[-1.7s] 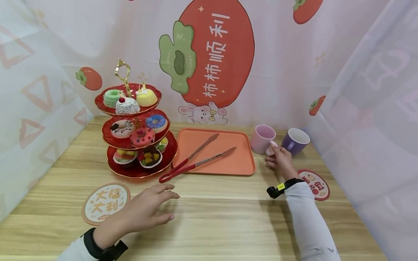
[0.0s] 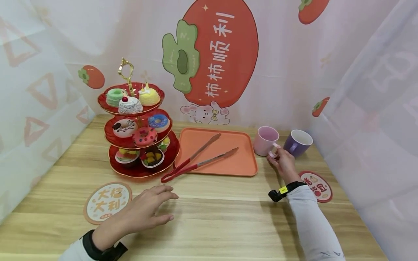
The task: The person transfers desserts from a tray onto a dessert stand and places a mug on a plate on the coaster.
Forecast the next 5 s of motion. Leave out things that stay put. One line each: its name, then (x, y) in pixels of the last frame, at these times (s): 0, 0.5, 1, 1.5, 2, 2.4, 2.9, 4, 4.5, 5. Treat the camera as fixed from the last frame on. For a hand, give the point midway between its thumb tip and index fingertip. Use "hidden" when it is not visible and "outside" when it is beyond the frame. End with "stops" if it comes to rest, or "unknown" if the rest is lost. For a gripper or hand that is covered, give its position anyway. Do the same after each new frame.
pink mug: (265, 141) (266, 142) (255, 146) (239, 155) (227, 165) (217, 173) (202, 186) (193, 191) (191, 190) (175, 187)
left hand: (171, 209) (172, 210) (171, 210) (173, 208) (177, 203) (182, 190) (188, 186) (191, 189) (188, 189) (171, 183)
right hand: (275, 149) (278, 152) (269, 157) (255, 163) (244, 173) (234, 181) (222, 192) (215, 195) (211, 191) (219, 192)

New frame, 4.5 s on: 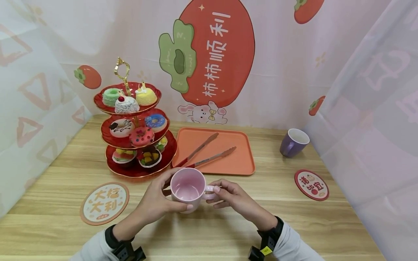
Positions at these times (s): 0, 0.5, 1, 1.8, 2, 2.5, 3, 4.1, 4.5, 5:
pink mug: (188, 189) (172, 186) (147, 184) (116, 187) (109, 188) (100, 191) stops
left hand: (185, 188) (168, 182) (143, 179) (110, 183) (103, 183) (95, 186) (92, 190) (90, 190) (91, 187) (102, 179)
right hand: (208, 190) (216, 191) (225, 193) (231, 197) (232, 197) (232, 198) (231, 199) (231, 200) (232, 200) (235, 199)

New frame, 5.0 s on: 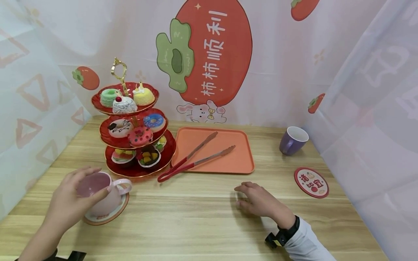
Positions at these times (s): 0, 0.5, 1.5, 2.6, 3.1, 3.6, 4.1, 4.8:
left hand: (101, 179) (123, 183) (157, 200) (162, 204) stops
right hand: (234, 197) (237, 195) (257, 185) (293, 180) (311, 178) (313, 180) (319, 179) (327, 178)

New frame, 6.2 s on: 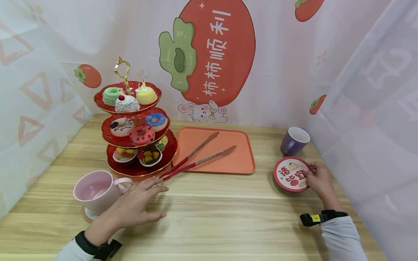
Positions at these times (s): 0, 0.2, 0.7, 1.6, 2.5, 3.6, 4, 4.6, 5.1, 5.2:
red-rimmed round coaster: (293, 174) (286, 173) (270, 174) (242, 180) (214, 194) (205, 197) (199, 198) (180, 197) (165, 202) (162, 203)
left hand: (162, 203) (164, 203) (171, 201) (179, 187) (189, 187) (187, 189) (181, 189) (163, 188) (147, 193) (145, 194)
right hand: (304, 167) (297, 165) (280, 165) (251, 172) (225, 183) (216, 187) (217, 185) (223, 190) (230, 194) (230, 193)

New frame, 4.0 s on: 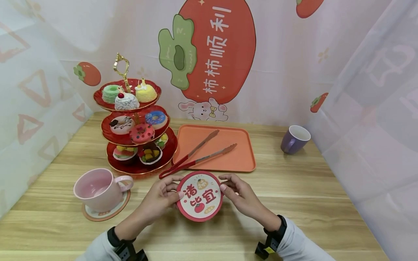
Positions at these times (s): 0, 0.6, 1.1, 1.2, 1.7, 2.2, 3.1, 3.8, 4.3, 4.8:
red-rimmed round coaster: (199, 196) (180, 195) (165, 200) (162, 201) (155, 203) stops
left hand: (181, 187) (163, 187) (147, 191) (145, 192) (136, 196) (133, 194) (145, 199) (150, 197) (160, 202) (167, 204)
right hand: (217, 183) (223, 188) (230, 192) (230, 191) (231, 189) (231, 188) (232, 189) (233, 189) (241, 182) (250, 175)

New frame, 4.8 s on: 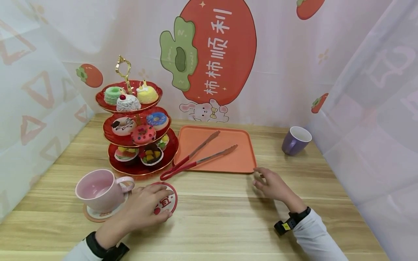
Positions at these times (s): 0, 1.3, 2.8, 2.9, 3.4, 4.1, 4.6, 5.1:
purple mug: (297, 141) (297, 141) (294, 140) (295, 140) (295, 141) (292, 141) (282, 142) (265, 144)
left hand: (169, 205) (177, 205) (180, 206) (181, 206) (179, 206) stops
right hand: (251, 176) (286, 157) (296, 149) (296, 149) (298, 150) (298, 151) (291, 154) (278, 157)

